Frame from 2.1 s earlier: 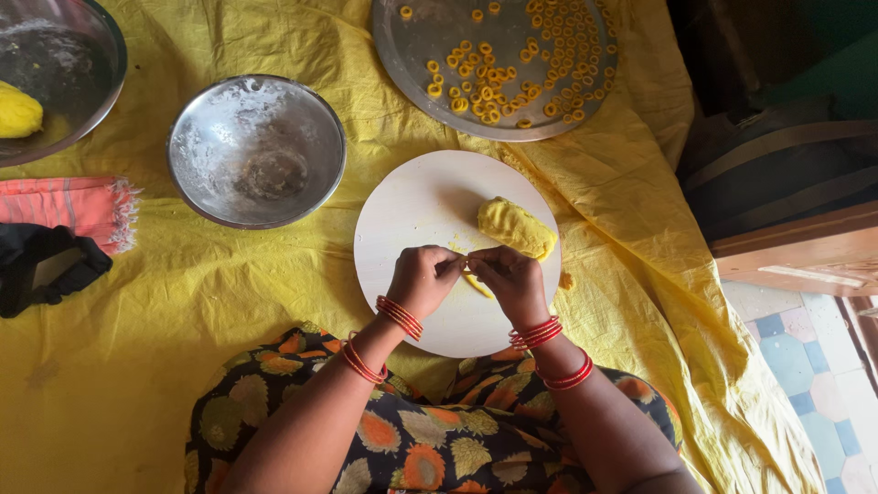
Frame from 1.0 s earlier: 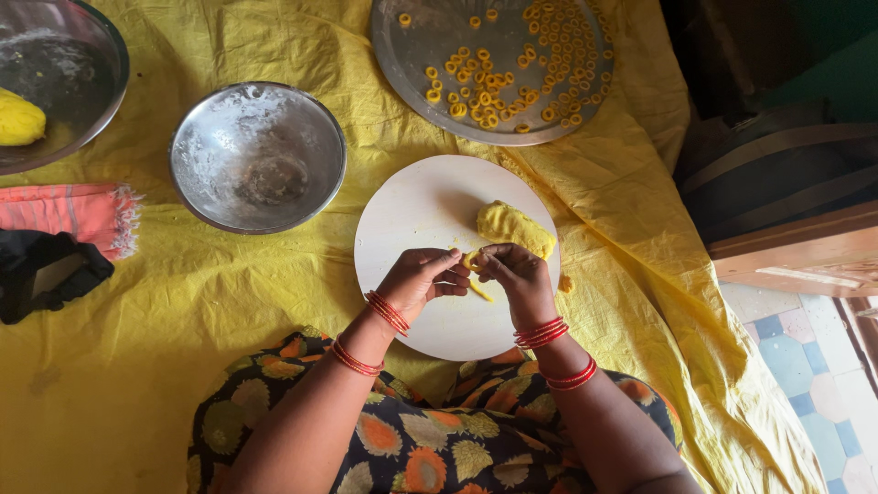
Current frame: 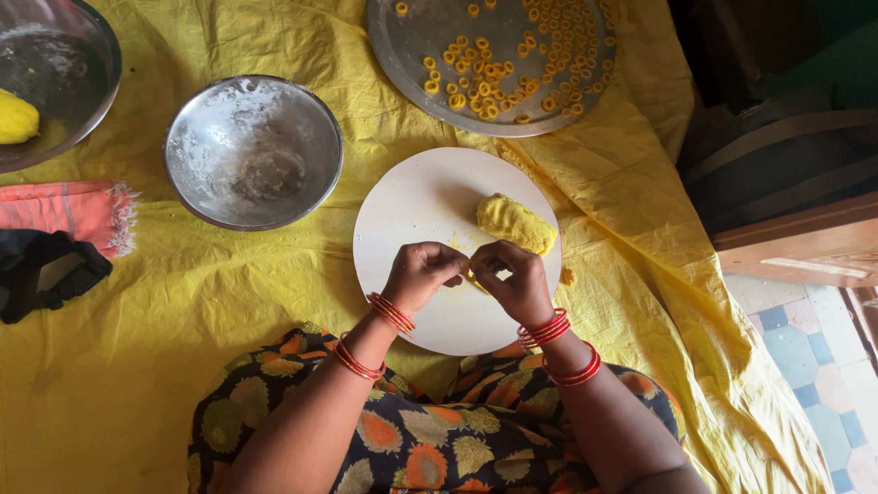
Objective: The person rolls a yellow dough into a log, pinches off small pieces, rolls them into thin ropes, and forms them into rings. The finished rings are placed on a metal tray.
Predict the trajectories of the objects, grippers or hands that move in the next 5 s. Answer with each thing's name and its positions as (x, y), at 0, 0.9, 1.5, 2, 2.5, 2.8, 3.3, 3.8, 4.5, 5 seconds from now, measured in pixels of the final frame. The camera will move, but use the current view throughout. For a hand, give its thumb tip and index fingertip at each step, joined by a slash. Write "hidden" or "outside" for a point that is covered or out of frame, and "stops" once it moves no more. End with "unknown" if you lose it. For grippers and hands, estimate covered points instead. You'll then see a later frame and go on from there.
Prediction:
small yellow dough ring: (469, 272) (467, 283) (471, 256) (465, 255) (509, 194) (543, 93) hidden hidden hidden hidden
thin yellow dough rope: (479, 285) (479, 285) (479, 285) (479, 285) (479, 285) (479, 285) (479, 285) (480, 278) (479, 256) (481, 257)
left hand: (463, 260)/(464, 264) (461, 278)/(461, 286) (459, 261)/(463, 261) (460, 257)/(461, 253) (450, 248)/(429, 213) (445, 246)/(423, 208) (437, 242)/(427, 222) (447, 246)/(439, 230) (446, 251)/(446, 227) (450, 250)/(453, 240)
right hand: (473, 268)/(477, 256) (471, 286)/(470, 277) (485, 261)/(479, 240) (473, 262)/(472, 248) (508, 194)/(506, 191) (551, 105)/(548, 91) (510, 285)/(512, 278) (491, 290)/(496, 282) (488, 265)/(492, 257) (498, 270)/(496, 258)

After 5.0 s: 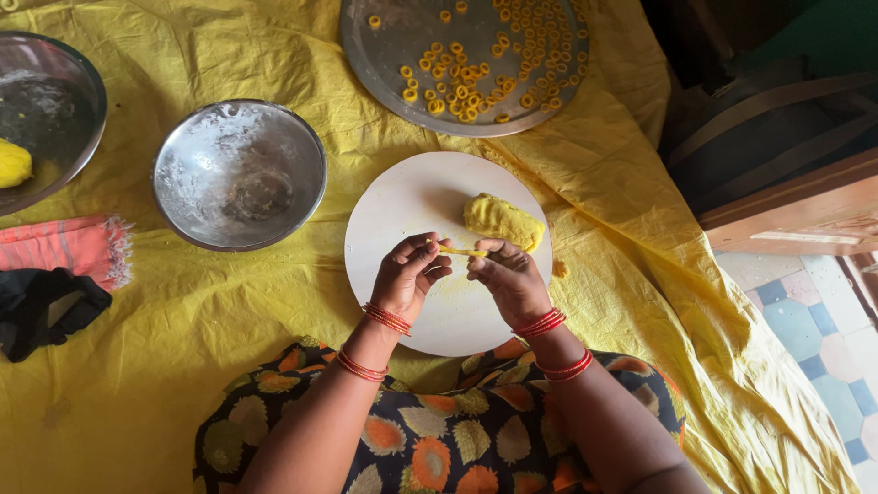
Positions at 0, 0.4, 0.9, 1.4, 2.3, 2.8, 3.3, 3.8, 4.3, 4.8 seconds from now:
thin yellow dough rope: (462, 251) (464, 254) (464, 263) (466, 269) (467, 275) (460, 273) (457, 280) (461, 253) (462, 262) (458, 264)
left hand: (432, 248)/(435, 238) (441, 253)/(444, 235) (451, 256)/(456, 243) (456, 264)/(460, 256) (456, 273)/(457, 273) (451, 267)/(456, 271) (455, 276)/(456, 282) (445, 259)/(450, 262) (451, 264)/(454, 264) (449, 267)/(448, 265)
right hand: (481, 263)/(478, 251) (492, 256)/(488, 244) (486, 255)/(476, 241) (474, 261)/(469, 258) (472, 266)/(475, 257) (468, 274)/(469, 265) (465, 276)/(461, 269) (485, 258)/(478, 242) (479, 262)/(475, 253) (466, 273)/(462, 255)

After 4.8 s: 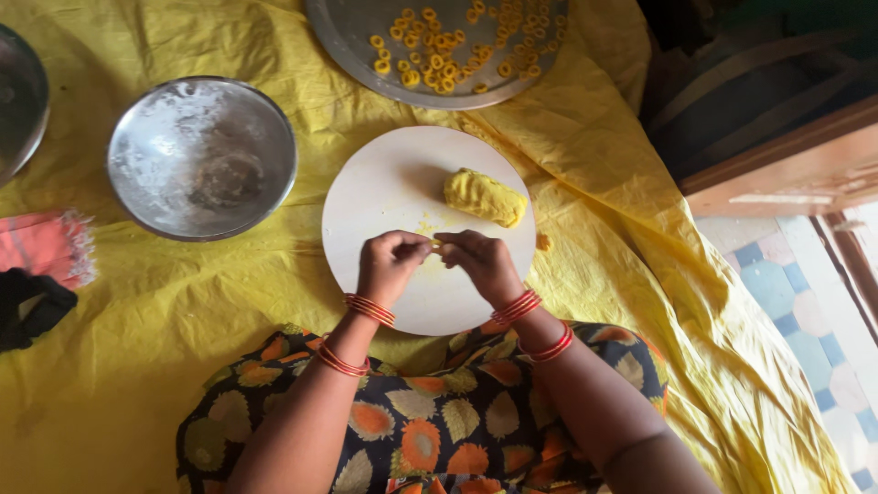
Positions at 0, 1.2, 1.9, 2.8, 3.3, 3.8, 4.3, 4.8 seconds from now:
thin yellow dough rope: (436, 244) (444, 248) (492, 220) (500, 230) (494, 220) hidden hidden hidden
left hand: (428, 247)/(426, 246) (439, 256)/(439, 253) (453, 314)/(443, 307) (465, 339)/(464, 336) (472, 333)/(476, 319) (460, 326)/(449, 313) (435, 307)/(420, 289) (434, 282)/(420, 269)
right hand: (444, 253)/(440, 235) (444, 252)/(442, 238) (501, 215)/(490, 217) (502, 235)/(496, 223) (499, 227)/(491, 214) (514, 208)/(512, 191) (504, 192)/(504, 178) (492, 166)/(496, 171)

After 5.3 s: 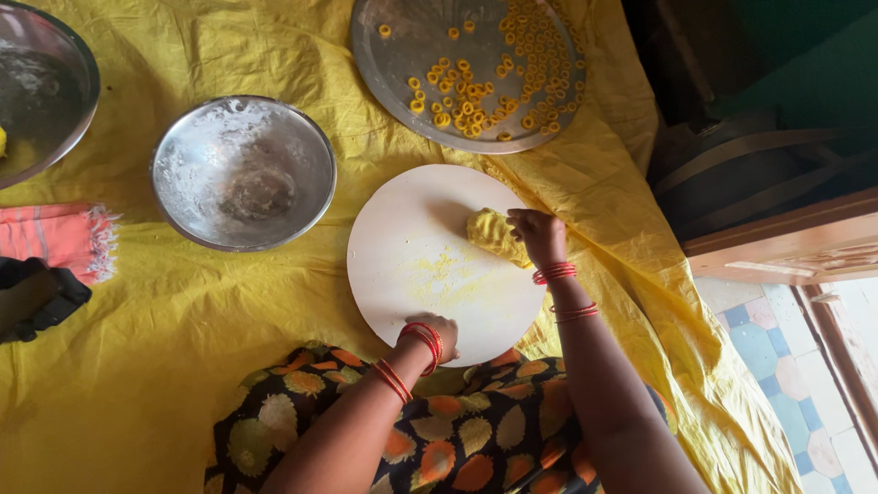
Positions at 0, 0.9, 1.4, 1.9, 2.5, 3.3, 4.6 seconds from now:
yellow dough log: (501, 236) (508, 226) (486, 257) (488, 255) (499, 241) (481, 247) (482, 267)
left hand: (457, 354)/(441, 337) (461, 367)/(455, 339) (458, 360)/(449, 341) (466, 366)/(455, 340) (468, 369)/(456, 347) (461, 365)/(448, 355) (468, 373)/(450, 344)
right hand: (516, 217)/(512, 211) (465, 224)/(495, 207) (485, 256)/(495, 229) (477, 270)/(479, 235) (493, 259)/(492, 218) (424, 257)/(431, 228) (437, 286)/(439, 255)

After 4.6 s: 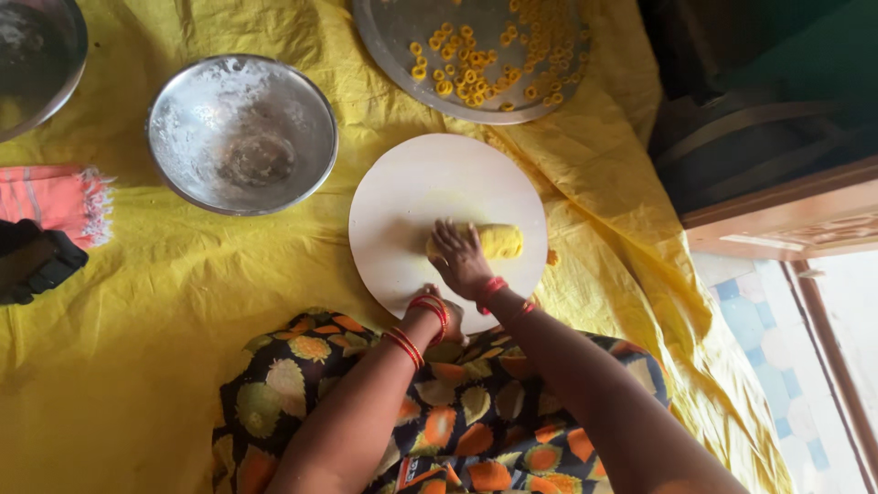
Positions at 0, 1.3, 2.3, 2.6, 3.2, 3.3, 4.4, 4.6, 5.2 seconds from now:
yellow dough log: (475, 243) (466, 216) (465, 205) (467, 245) (467, 248) (469, 234) (464, 215) (464, 192) (461, 244)
right hand: (432, 259)/(434, 229) (442, 220)/(456, 184) (425, 201)/(441, 161) (458, 249)/(464, 221) (462, 269)/(487, 222) (462, 228)/(485, 189) (452, 216)/(472, 176) (461, 155)/(480, 127) (460, 254)/(456, 231)

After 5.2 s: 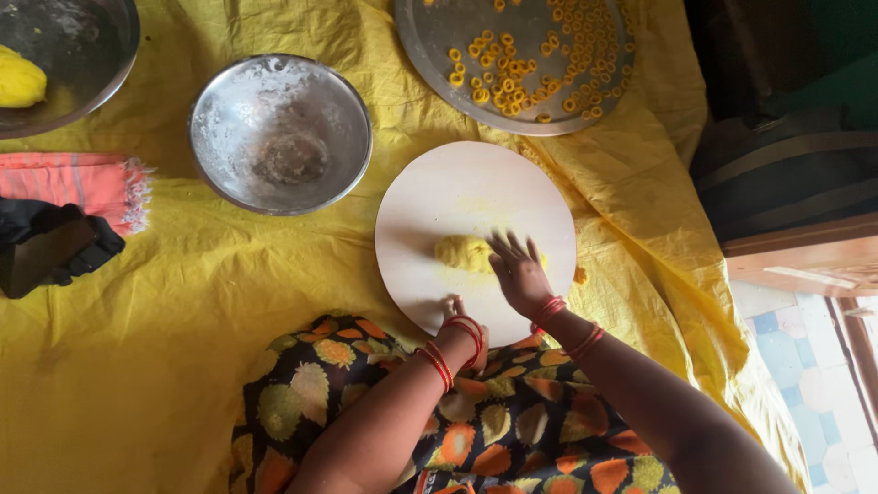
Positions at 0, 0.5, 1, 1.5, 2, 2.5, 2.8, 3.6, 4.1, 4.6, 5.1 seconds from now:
yellow dough log: (490, 255) (503, 206) (494, 237) (493, 237) (495, 224) (500, 270) (508, 231) (507, 253) (496, 252) (498, 204) (498, 241)
left hand: (475, 367)/(471, 327) (472, 350)/(468, 320) (476, 373)/(472, 336) (472, 364)/(480, 326) (476, 360)/(473, 328) (466, 382)/(475, 338) (474, 371)/(483, 332) (489, 363)/(483, 316) (478, 298)/(463, 274) (470, 268)/(451, 246) (471, 267)/(452, 238)
right hand: (489, 265)/(486, 240) (438, 186)/(463, 140) (429, 243)/(440, 211) (428, 242)/(447, 198) (430, 222)/(447, 177) (489, 310)/(503, 267) (466, 255)/(498, 213) (477, 297)/(489, 257) (500, 268)/(523, 229) (490, 174)/(508, 149) (472, 282)/(501, 226)

